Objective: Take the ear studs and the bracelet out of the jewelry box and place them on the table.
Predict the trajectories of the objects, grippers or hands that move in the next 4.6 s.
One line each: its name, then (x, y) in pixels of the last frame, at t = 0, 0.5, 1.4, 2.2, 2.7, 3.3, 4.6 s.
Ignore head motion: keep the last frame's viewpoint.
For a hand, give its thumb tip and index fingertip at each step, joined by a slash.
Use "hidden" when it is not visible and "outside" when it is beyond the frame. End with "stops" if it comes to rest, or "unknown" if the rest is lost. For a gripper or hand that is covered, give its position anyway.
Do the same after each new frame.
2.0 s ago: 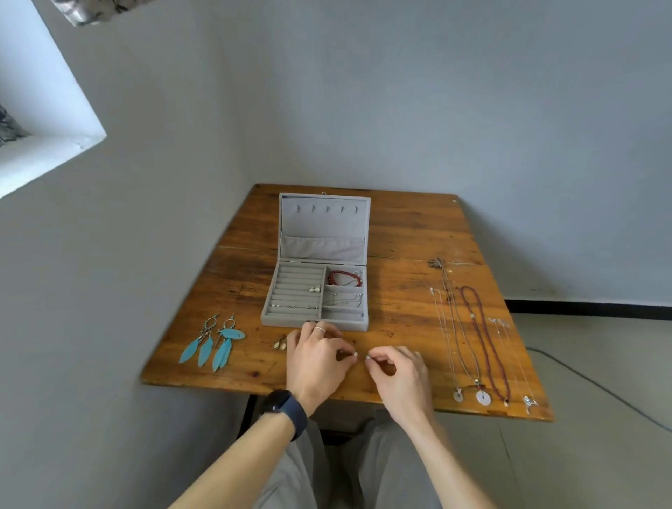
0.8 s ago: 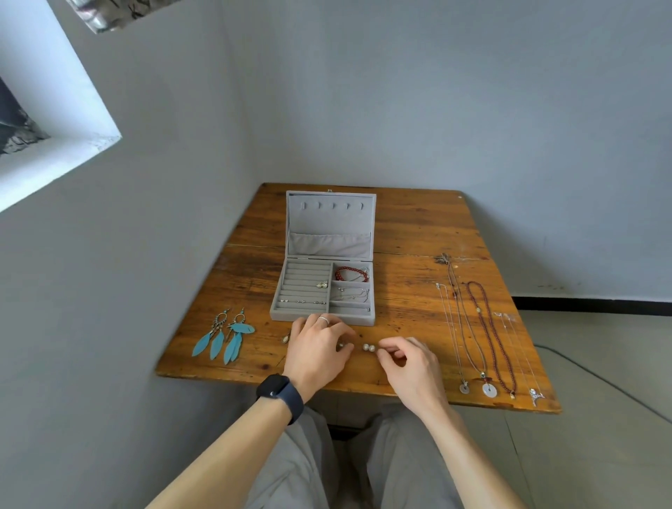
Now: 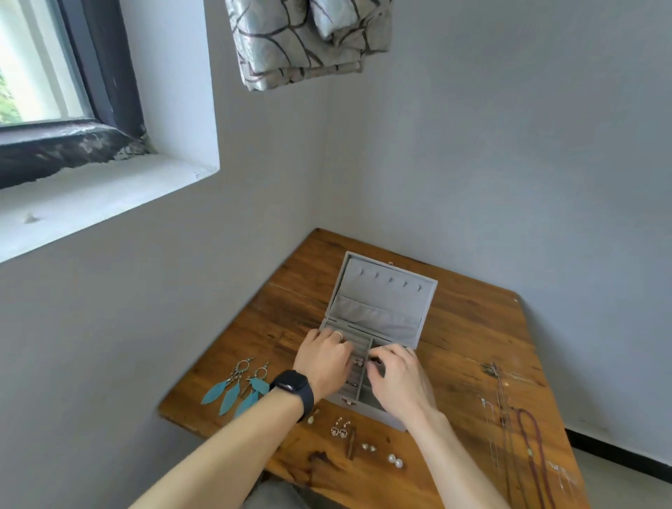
ornate silver stud: (355, 361) (337, 383) (298, 431) (300, 435) (299, 436) (293, 435) (292, 435)
ornate silver stud: (360, 363) (342, 387) (304, 440) stops
left hand: (351, 353)/(351, 346) (355, 352)/(354, 346) (296, 428)/(304, 415) (293, 432)/(303, 419) (298, 429)/(303, 418) (291, 430)/(300, 418) (308, 367)/(315, 351)
right hand: (370, 359)/(369, 348) (358, 357)/(359, 351) (308, 439)/(305, 431) (310, 446)/(315, 429) (308, 446)/(311, 436) (306, 445)/(313, 429) (313, 366)/(312, 357)

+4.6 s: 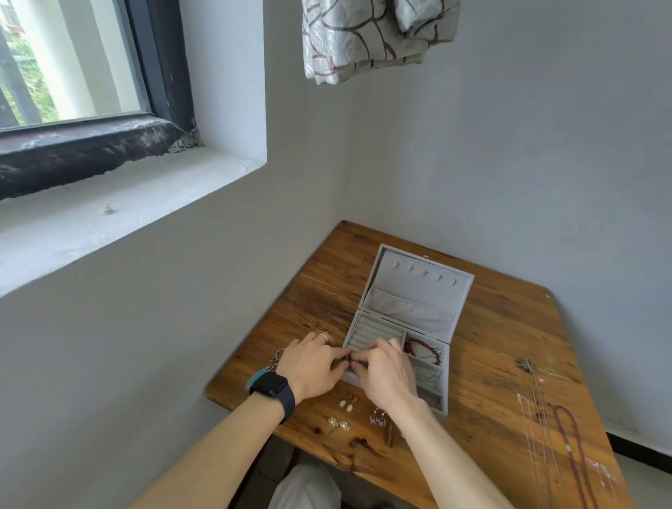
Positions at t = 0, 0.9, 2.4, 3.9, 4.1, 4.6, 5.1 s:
small silver stud: (348, 360) hidden (373, 442) stops
small silver stud: (352, 362) (397, 456) (377, 446) stops
tiny metal stud: hidden hidden hidden hidden hidden (366, 365) (346, 368)
left hand: (346, 359)/(351, 343) (348, 352)/(348, 354) (370, 437)/(373, 430) (361, 362)/(366, 352) (365, 358)/(369, 352) (363, 357)/(362, 358) (345, 365)/(347, 366)
right hand: (351, 358)/(348, 349) (396, 463)/(397, 464) (379, 449)/(382, 440) (389, 383)/(389, 369) (379, 366)/(378, 354) (373, 365)/(369, 354) (369, 363)/(368, 359)

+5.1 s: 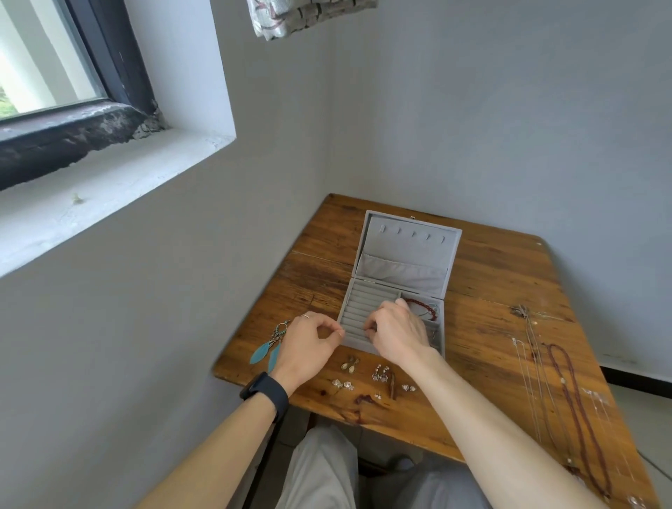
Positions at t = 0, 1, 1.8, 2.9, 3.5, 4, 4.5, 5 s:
tiny metal stud: (343, 333) (392, 397) (401, 406) stops
tiny metal stud: (366, 330) (422, 409) (409, 411) stops
left hand: (342, 330)/(344, 331) (394, 393)/(394, 392) (401, 402)/(401, 399) (402, 401)/(403, 398) (402, 401)/(402, 398) (402, 401)/(400, 398) (386, 358)/(389, 350) (385, 328)/(388, 322)
right hand: (366, 326)/(365, 323) (424, 416)/(421, 409) (410, 414)/(412, 402) (411, 415)/(414, 411) (412, 417)/(415, 403) (413, 420)/(418, 408) (420, 382)/(416, 367) (391, 332)/(387, 323)

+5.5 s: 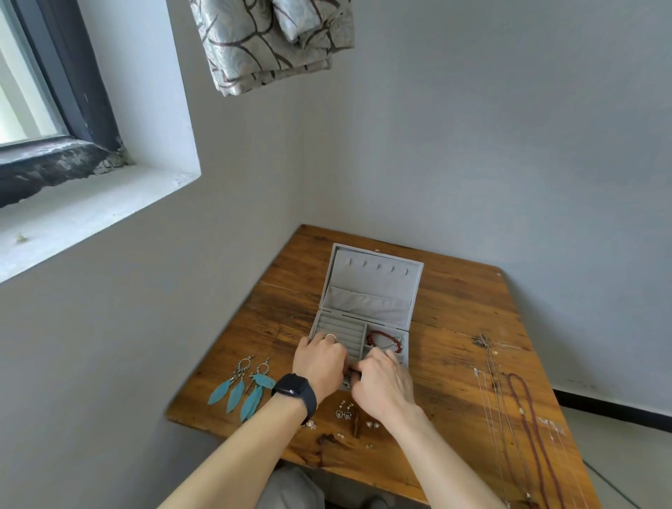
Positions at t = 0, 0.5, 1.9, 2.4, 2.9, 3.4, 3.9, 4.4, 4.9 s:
tiny crystal stud: (348, 370) (314, 366) (388, 451) (387, 449) (389, 451) stops
tiny crystal stud: (353, 373) hidden (407, 468) (407, 462) (409, 461) (403, 456) stops
left hand: (339, 356)/(343, 354) (312, 364)/(310, 365) (391, 442)/(402, 422) (389, 440)/(398, 426) (394, 442)/(389, 429) (395, 445)/(397, 441) (393, 443)/(393, 440) (393, 446)/(394, 439) (364, 379)/(365, 358)
right hand: (354, 370)/(352, 364) (358, 367)/(357, 358) (409, 474)/(406, 465) (404, 466)/(405, 453) (411, 469)/(412, 462) (406, 459)/(405, 454) (405, 462)/(405, 456) (406, 466)/(409, 458) (416, 430)/(414, 412)

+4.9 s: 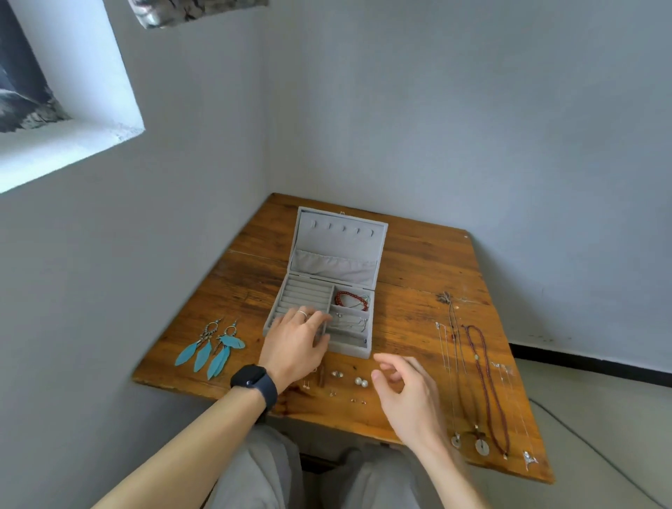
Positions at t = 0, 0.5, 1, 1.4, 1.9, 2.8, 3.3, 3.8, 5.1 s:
red bead bracelet: (351, 300) (342, 294) (360, 277) (406, 353) (409, 354) (405, 312) stops
silver charm bangle: (352, 303) (352, 303) (352, 303) (352, 303) (357, 297) (383, 304) (418, 319) (405, 341) hidden
left hand: (327, 331)/(329, 312) (323, 310)/(318, 287) (323, 312)/(318, 289) (325, 290)/(343, 279) (352, 284)/(347, 291) (382, 294)/(383, 290) (417, 305)/(418, 306) (397, 324)/(385, 324) (321, 314)/(324, 305)
right hand: (375, 373)/(373, 357) (342, 289)/(344, 291) (372, 274)/(368, 276) (410, 351)/(403, 348) (418, 352)/(409, 352) (417, 305)/(417, 308) (468, 328)/(466, 326) (502, 374)/(506, 360) (367, 315)/(364, 307)

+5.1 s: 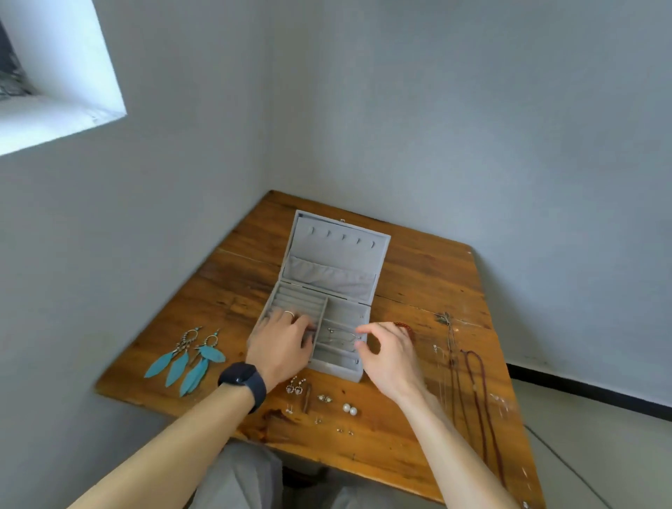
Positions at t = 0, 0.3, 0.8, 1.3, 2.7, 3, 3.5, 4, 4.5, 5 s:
fine chain bracelet: (336, 334) (331, 334) (332, 327) (383, 337) (392, 392) (397, 395) (401, 402) (406, 410) stops
thin silver bracelet: (348, 339) (348, 339) (348, 339) (348, 339) (345, 340) (355, 354) (393, 415) (401, 450) (385, 438) (391, 442)
left hand: (310, 332)/(313, 321) (305, 337)/(308, 324) (304, 333)/(307, 319) (331, 323)/(324, 319) (332, 334)/(330, 340) (348, 343)/(343, 350) (397, 407)/(389, 411) (390, 427)/(382, 429) (384, 420)/(373, 412) (392, 466)/(390, 455)
right hand: (359, 337)/(356, 328) (329, 332)/(327, 327) (342, 321)/(335, 326) (391, 316)/(384, 307) (411, 392)/(407, 386) (417, 396)/(416, 390) (405, 455)/(406, 408) (433, 462)/(430, 459) (421, 438)/(420, 434) (414, 487)/(410, 462)

